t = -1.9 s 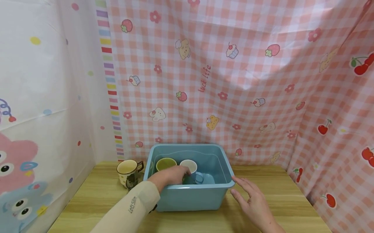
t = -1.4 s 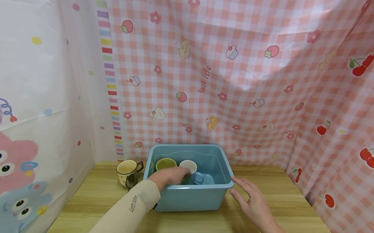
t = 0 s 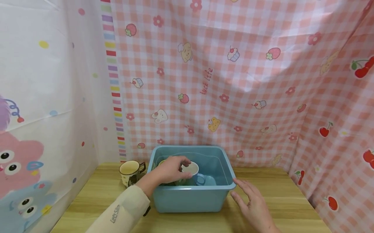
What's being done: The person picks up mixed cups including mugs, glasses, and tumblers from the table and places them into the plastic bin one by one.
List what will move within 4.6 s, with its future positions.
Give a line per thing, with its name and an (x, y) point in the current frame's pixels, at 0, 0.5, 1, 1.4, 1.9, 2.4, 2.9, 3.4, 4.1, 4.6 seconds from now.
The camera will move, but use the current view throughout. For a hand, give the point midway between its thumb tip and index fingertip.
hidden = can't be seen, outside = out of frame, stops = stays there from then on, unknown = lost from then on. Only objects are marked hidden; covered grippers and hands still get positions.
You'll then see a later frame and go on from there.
left hand: (191, 167) (185, 165) (181, 166) (181, 165) (179, 165) (177, 164) (174, 164) (171, 164) (165, 162) (160, 162)

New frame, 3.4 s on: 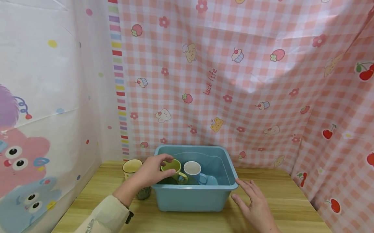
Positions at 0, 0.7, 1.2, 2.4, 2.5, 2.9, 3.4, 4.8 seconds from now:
left hand: (174, 163) (168, 161) (163, 160) (146, 167) (145, 168) (142, 173) (143, 177) (150, 177)

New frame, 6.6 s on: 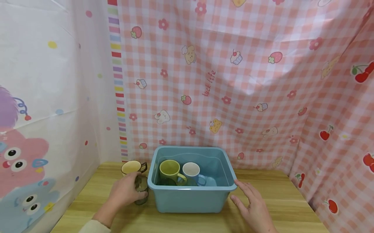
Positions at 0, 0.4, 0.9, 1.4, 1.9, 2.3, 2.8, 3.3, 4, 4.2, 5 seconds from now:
smoky gray glass tumbler: (141, 190) (138, 188) (135, 182) (131, 177) (129, 173) (128, 170) (128, 168) (128, 166) (133, 162) (134, 161) (142, 155)
left hand: (145, 181) (143, 179) (140, 174) (135, 170) (134, 166) (133, 164) (134, 161) (134, 159) (137, 156) (139, 155) (146, 149)

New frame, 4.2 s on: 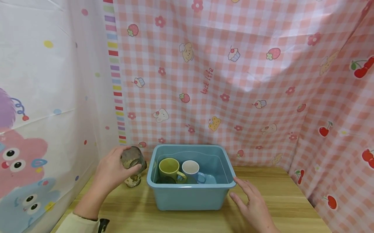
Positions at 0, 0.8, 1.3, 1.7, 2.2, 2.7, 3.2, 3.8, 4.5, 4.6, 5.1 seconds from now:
smoky gray glass tumbler: (133, 160) (140, 154) (146, 152) (150, 151) (156, 150) (162, 150) (171, 149) (182, 152) (196, 153) (198, 154) (204, 155)
left hand: (138, 154) (144, 148) (149, 146) (154, 146) (160, 147) (166, 146) (173, 148) (185, 150) (198, 152) (199, 152) (205, 153)

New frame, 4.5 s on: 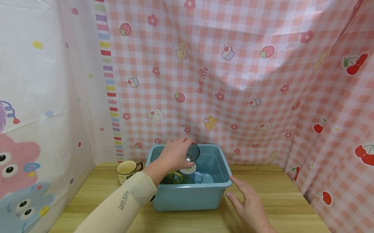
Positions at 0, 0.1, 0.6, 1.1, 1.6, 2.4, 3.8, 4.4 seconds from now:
smoky gray glass tumbler: (192, 153) (194, 153) (200, 154) (204, 154) (206, 156) (211, 169) (206, 179) (206, 180)
left hand: (194, 152) (195, 152) (201, 153) (205, 153) (208, 154) (213, 166) (207, 175) (205, 176)

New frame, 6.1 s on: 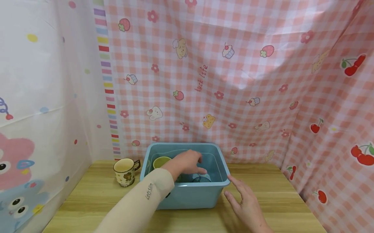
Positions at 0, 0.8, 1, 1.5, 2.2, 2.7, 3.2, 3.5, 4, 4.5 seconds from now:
left hand: (202, 166) (195, 156) (192, 153) (180, 145) (158, 137) (145, 139) (139, 143) (135, 144) (134, 145) (130, 147)

